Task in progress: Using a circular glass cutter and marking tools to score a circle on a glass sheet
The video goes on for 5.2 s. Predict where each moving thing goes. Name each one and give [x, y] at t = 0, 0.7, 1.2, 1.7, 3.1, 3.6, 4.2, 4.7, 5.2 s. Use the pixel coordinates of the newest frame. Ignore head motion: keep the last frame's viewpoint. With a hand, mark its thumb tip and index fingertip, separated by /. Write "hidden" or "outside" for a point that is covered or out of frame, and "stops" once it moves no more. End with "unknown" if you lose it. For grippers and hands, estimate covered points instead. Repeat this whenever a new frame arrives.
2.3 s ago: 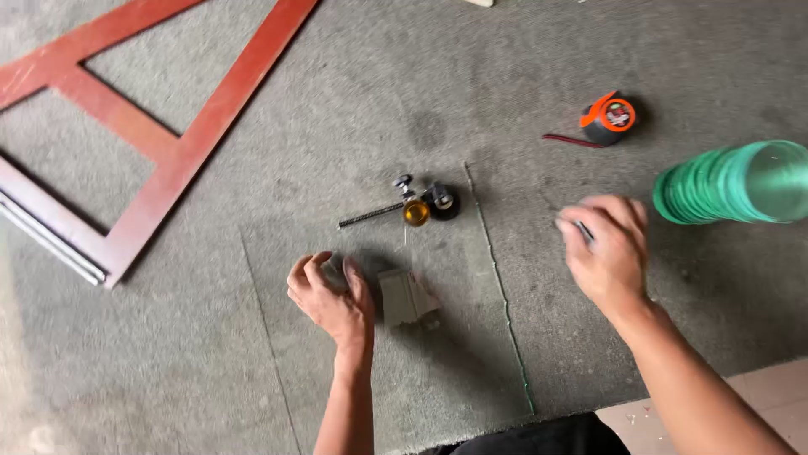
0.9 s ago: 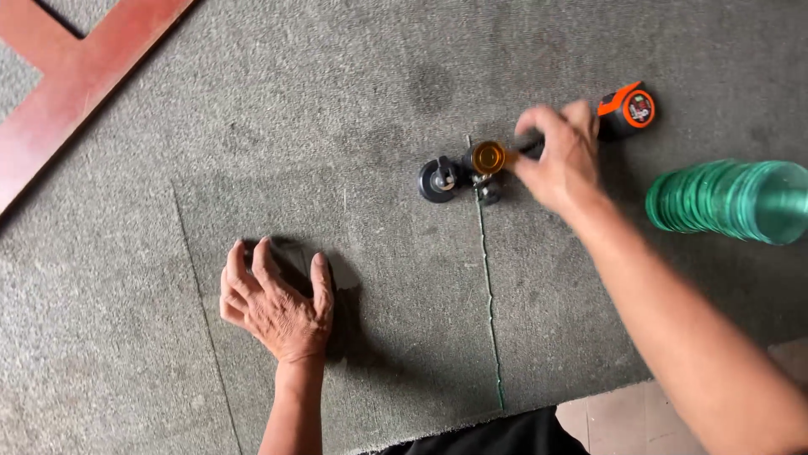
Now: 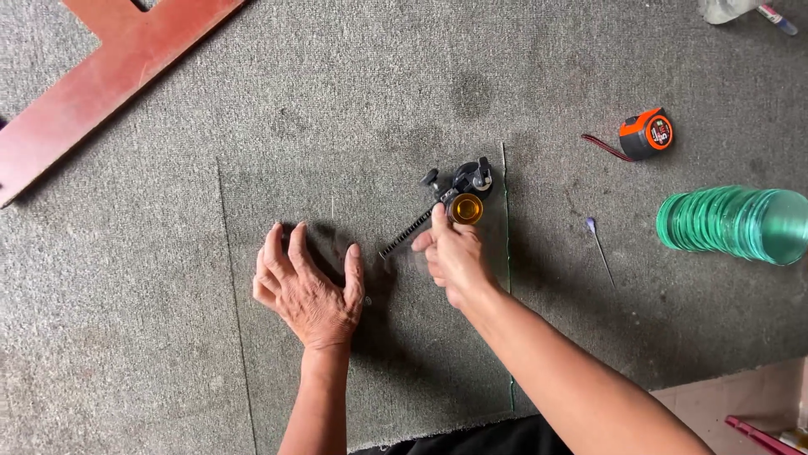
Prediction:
black circular glass cutter with amber cap: [454, 198] [451, 179] [453, 165] [456, 169] [432, 92] stops
yellow pen-style glass cutter: hidden outside outside outside hidden [665, 341] [511, 220] [567, 200] [592, 199]
left hand: [353, 250]/[301, 227] [352, 252]/[301, 227] [353, 253]/[303, 229] [362, 210]/[337, 204] [375, 119]/[377, 132] [375, 285]/[317, 264] [377, 284]/[319, 263] [376, 288]/[319, 267] [393, 66]/[388, 109]
right hand: [440, 208]/[418, 248] [441, 175]/[390, 209] [443, 159]/[383, 177] [487, 183]/[488, 147] unknown

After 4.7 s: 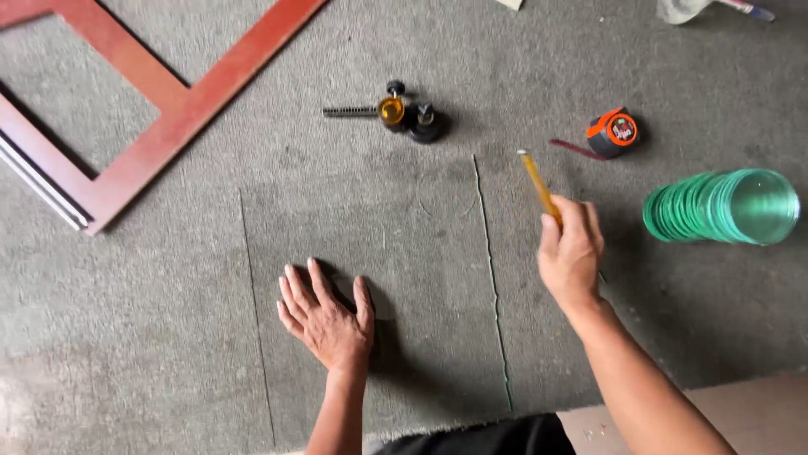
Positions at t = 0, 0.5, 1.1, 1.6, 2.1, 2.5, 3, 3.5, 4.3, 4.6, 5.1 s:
black circular glass cutter with amber cap: [395, 114] [392, 114] [424, 118] [483, 272] [506, 286] [510, 287] [508, 279] [489, 258] [488, 265] [479, 283] [610, 267]
yellow pen-style glass cutter: [545, 197] [579, 196] [578, 184] [582, 196] stops
left hand: [363, 284]/[312, 265] [365, 98]/[368, 133] [419, 85]/[421, 97] [519, 229]/[503, 241] [467, 322]/[468, 245] [512, 324]/[467, 268] [488, 310]/[479, 256] [473, 280]/[453, 236] [435, 260]/[440, 245] [429, 266]/[436, 251] [569, 281]/[560, 236]
right hand: [551, 215]/[554, 202] [590, 217]/[595, 199] [575, 218]/[581, 201] [491, 258]/[492, 260] [525, 278]/[523, 276] [528, 284]/[524, 278] [526, 275]/[524, 269] [540, 246]/[548, 241] [553, 263]/[553, 261] [550, 289]/[552, 288] [623, 256]/[625, 251]

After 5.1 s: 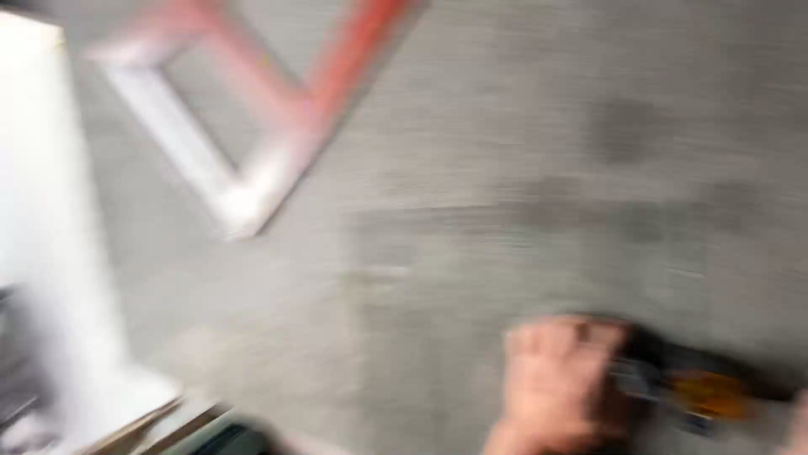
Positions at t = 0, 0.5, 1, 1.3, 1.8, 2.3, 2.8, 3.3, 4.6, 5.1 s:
black circular glass cutter with amber cap: [692, 389] outside [472, 365] [428, 358] [455, 363] [500, 387] [457, 404] [465, 402] [517, 385] [470, 358]
left hand: [627, 408]/[620, 336] [664, 377]/[678, 325] [462, 390]/[437, 336] [449, 390]/[431, 338] [456, 390]/[435, 339] [458, 389]/[442, 335] [457, 388]/[441, 339] [461, 388]/[442, 337] [343, 364]/[310, 323] unknown
right hand: [712, 369]/[712, 354] [779, 381]/outside [548, 277]/[552, 251] [476, 241]/[471, 212] [536, 260]/[542, 248] [591, 383]/[594, 373] [443, 422]/[456, 391] [442, 362]/[475, 371] [579, 425]/[585, 412] [572, 409]/[550, 426]

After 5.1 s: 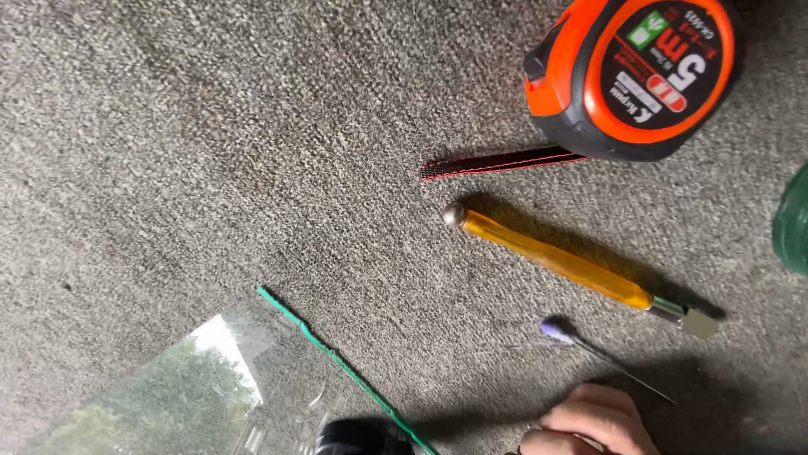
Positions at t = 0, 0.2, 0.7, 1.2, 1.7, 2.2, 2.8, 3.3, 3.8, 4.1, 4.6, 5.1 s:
black circular glass cutter with amber cap: [372, 441] [376, 451] outside outside outside outside outside outside outside outside [419, 439] outside
thin swab with purple tip: [606, 359] [606, 359] [587, 360] outside outside [411, 451] outside outside [565, 347] [594, 408] outside outside
right hand: [535, 442]/outside [511, 449]/outside [629, 380]/[643, 389] outside outside outside outside outside [613, 384]/[618, 375] [602, 417]/[632, 411] [468, 442]/[506, 420] outside

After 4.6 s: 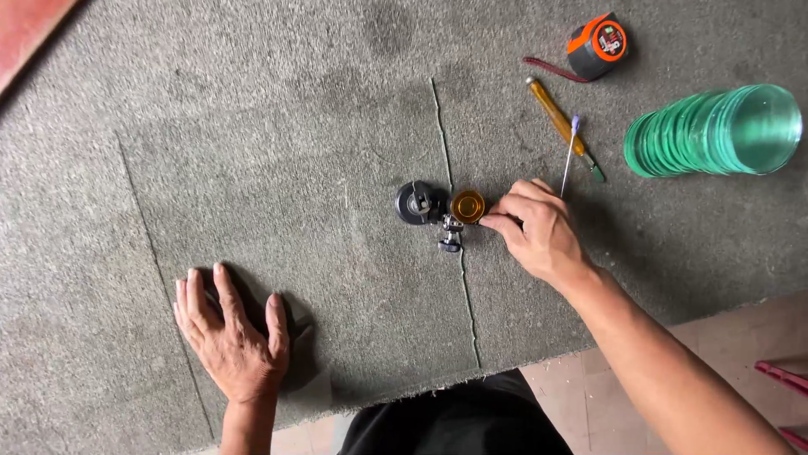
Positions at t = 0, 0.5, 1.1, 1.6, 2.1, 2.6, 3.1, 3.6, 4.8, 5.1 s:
black circular glass cutter with amber cap: [453, 212] [414, 231] [398, 281] [406, 231] [447, 168] [460, 195] [452, 212] [439, 221] [427, 237] [432, 234]
left hand: [274, 297]/[218, 267] [272, 297]/[215, 269] [276, 294]/[216, 268] [279, 295]/[217, 268] [279, 295]/[219, 267] [282, 296]/[220, 266] [395, 246]/[334, 201] [411, 235]/[407, 176] [410, 224]/[405, 195] [409, 233]/[416, 179]
right hand: [479, 221]/[499, 221] [404, 271]/[421, 302] [412, 274]/[370, 244] [386, 245]/[334, 177] [462, 144]/[492, 78] [472, 189]/[538, 162] [469, 216]/[529, 207] [458, 230]/[511, 221] [397, 211]/[405, 195] [495, 174]/[502, 177]

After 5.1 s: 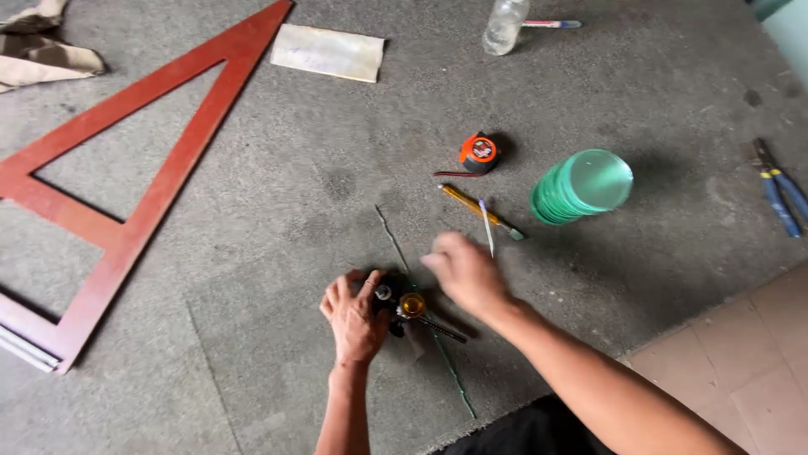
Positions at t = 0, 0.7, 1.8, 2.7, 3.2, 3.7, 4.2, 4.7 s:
black circular glass cutter with amber cap: [404, 310] [432, 332] [380, 391] [424, 374] [433, 345] stops
yellow pen-style glass cutter: [480, 211] [480, 211] [436, 284] [506, 267] stops
thin swab with purple tip: [487, 226] [384, 236] stops
left hand: [387, 314]/[380, 272] [417, 355]/[410, 326] [387, 413]/[373, 394] [428, 398]/[412, 379] [426, 365]/[402, 329] [395, 364]/[371, 313] [358, 280]/[339, 255] [364, 352]/[352, 330]
right hand: [423, 257]/[434, 257] [407, 235]/[408, 231] [454, 295]/[452, 290] [454, 373]/[451, 362] [461, 346]/[462, 336] [456, 344]/[464, 334] stops

